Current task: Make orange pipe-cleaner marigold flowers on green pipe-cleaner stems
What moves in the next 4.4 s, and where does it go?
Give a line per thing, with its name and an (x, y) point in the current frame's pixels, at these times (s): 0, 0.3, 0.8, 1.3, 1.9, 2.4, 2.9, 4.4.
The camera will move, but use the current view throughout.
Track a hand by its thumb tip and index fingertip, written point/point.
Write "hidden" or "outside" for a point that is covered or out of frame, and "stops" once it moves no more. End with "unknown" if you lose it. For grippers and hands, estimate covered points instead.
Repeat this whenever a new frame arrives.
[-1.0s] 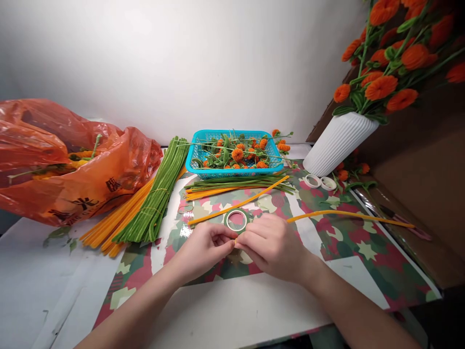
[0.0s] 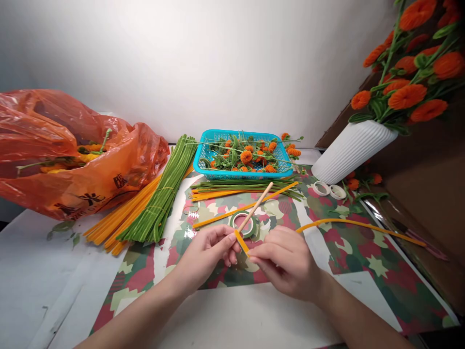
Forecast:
orange pipe cleaner: (320, 222) (315, 222) (312, 226) (315, 225) (317, 229) (306, 221) (299, 234) (304, 227)
wooden stick: (254, 209) (259, 221) (275, 291) (277, 278) (279, 265) (256, 220) (285, 300) (251, 237)
left hand: (243, 235)/(239, 246) (234, 244)/(226, 258) (242, 282)/(230, 298) (238, 253)/(235, 267) (235, 268)/(235, 283) (231, 242)/(232, 254) (237, 284)/(243, 301) (232, 247)/(231, 258)
right hand: (255, 255)/(254, 264) (258, 253)/(260, 263) (251, 260)/(254, 270) (249, 254)/(260, 267) (245, 257)/(258, 261) (244, 243)/(256, 253) (250, 284)/(262, 279) (253, 232)/(253, 240)

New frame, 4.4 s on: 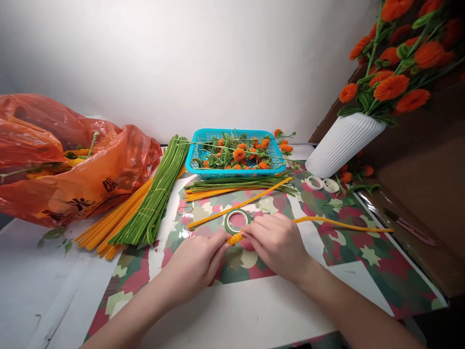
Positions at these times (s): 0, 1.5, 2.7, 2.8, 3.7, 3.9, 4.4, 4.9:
orange pipe cleaner: (296, 221) (237, 227) (242, 239) (244, 253) (238, 228) (245, 256) (237, 221) (245, 257)
wooden stick: (246, 234) (250, 214) (259, 231) (264, 248) (251, 220) (262, 255) (245, 215) (257, 255)
left hand: (227, 245)/(226, 256) (224, 238)/(228, 252) (220, 244)/(230, 263) (225, 257)/(231, 277) (219, 235)/(225, 251) (226, 259)/(225, 274) (222, 231)/(216, 250) (224, 264)/(223, 280)
right hand: (247, 228)/(247, 237) (249, 230)/(241, 230) (252, 240)/(249, 246) (251, 255)/(252, 257) (254, 230)/(250, 231) (252, 248)/(255, 247) (252, 223)/(249, 227) (255, 253)/(257, 247)

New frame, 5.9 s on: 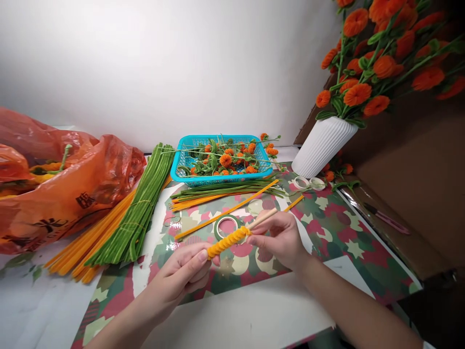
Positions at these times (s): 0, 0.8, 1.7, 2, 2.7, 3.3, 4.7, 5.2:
orange pipe cleaner: (232, 239) (236, 261) (231, 249) (228, 255) (224, 284) (224, 275) (214, 237) (219, 246)
wooden stick: (242, 234) (248, 254) (239, 240) (238, 249) (240, 285) (239, 266) (220, 233) (225, 245)
left hand: (209, 250)/(211, 271) (213, 269)/(217, 293) (216, 253)/(226, 265) (224, 251)/(228, 266) (226, 281)/(219, 308) (227, 266)/(214, 296) (210, 239)/(206, 257) (216, 249)/(204, 268)
right hand: (245, 243)/(252, 240) (252, 268)/(246, 256) (237, 252)/(240, 245) (224, 268)/(226, 261) (233, 275)/(223, 278) (234, 272)/(231, 270) (231, 242)/(235, 248) (232, 240)/(241, 247)

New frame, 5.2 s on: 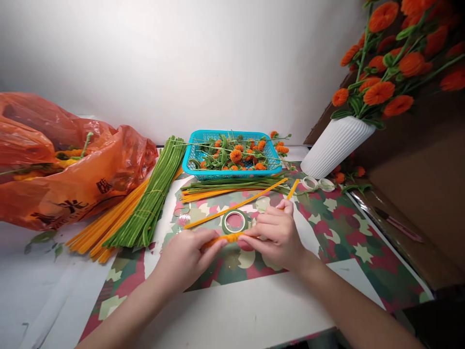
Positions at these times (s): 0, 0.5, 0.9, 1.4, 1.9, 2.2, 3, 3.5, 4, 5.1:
orange pipe cleaner: (227, 238) (227, 256) (224, 243) (222, 229) (225, 237) (222, 235) (223, 230) (224, 242) (221, 226) (224, 226)
wooden stick: (232, 238) (238, 256) (235, 241) (228, 226) (231, 236) (229, 233) (227, 228) (231, 241) (223, 225) (226, 225)
left hand: (223, 241)/(211, 258) (226, 255)/(215, 269) (218, 240)/(212, 261) (216, 232)/(211, 249) (217, 242)/(212, 252) (214, 235)/(209, 256) (217, 231)/(210, 252) (217, 244)/(208, 262) (216, 228)/(208, 249) (218, 228)/(209, 249)
right hand: (240, 233)/(248, 241) (240, 242)/(252, 244) (246, 237)/(244, 244) (249, 234)/(242, 234) (247, 229)/(252, 236) (246, 231)/(244, 238) (251, 226)/(246, 231) (249, 232)/(256, 234) (247, 221)/(243, 225) (255, 219)/(252, 225)

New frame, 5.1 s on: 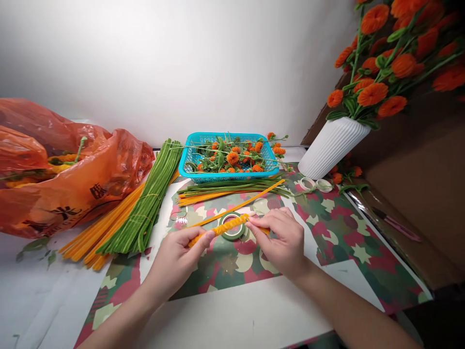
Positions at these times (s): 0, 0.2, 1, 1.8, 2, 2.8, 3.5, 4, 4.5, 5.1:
orange pipe cleaner: (221, 230) (220, 231) (227, 257) (225, 239) (223, 238) (221, 240) (220, 233) (220, 245) (220, 245) (214, 243)
wooden stick: (222, 229) (222, 230) (229, 257) (226, 239) (224, 238) (223, 240) (222, 233) (223, 244) (223, 245) (219, 243)
left hand: (214, 232)/(206, 253) (211, 232)/(205, 256) (216, 257)/(206, 267) (208, 244)/(204, 254) (208, 244)/(204, 252) (204, 244)/(198, 258) (204, 238)/(195, 249) (214, 248)/(207, 254) (219, 245)/(213, 264) (214, 247)/(214, 231)
right hand: (251, 222)/(248, 228) (248, 228)/(247, 231) (258, 218)/(258, 226) (257, 218)/(251, 220) (254, 219)/(254, 227) (250, 229)/(251, 233) (249, 227)/(249, 227) (242, 243)/(240, 236) (250, 246)/(241, 261) (246, 243)/(240, 248)

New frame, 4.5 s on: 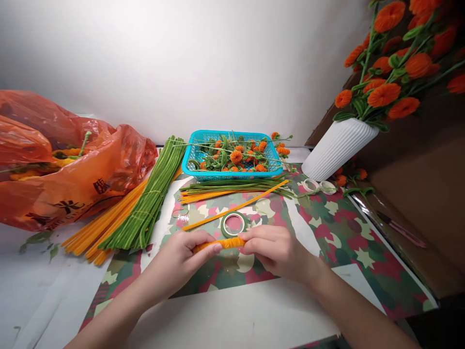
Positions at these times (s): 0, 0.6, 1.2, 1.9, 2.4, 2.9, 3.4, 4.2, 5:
orange pipe cleaner: (222, 244) (216, 242) (224, 251) (219, 242) (210, 266) (217, 263) (215, 287) (223, 291) (228, 272)
wooden stick: (225, 244) (221, 242) (228, 251) (224, 244) (216, 276) (220, 274) (217, 297) (224, 297) (230, 278)
left hand: (222, 244)/(215, 263) (216, 246)/(216, 230) (218, 250)/(207, 259) (194, 242)/(214, 224) (192, 232)/(209, 227) (216, 226)/(217, 231) (213, 226)/(219, 231) (224, 233)/(224, 242) (224, 259)/(231, 261)
right hand: (253, 246)/(243, 261) (248, 243)/(242, 248) (248, 252)/(239, 257) (238, 261)/(235, 258) (226, 304)/(210, 304) (213, 308)/(225, 296) (223, 286)/(196, 289) (211, 281)/(216, 294) (231, 269)/(218, 284)

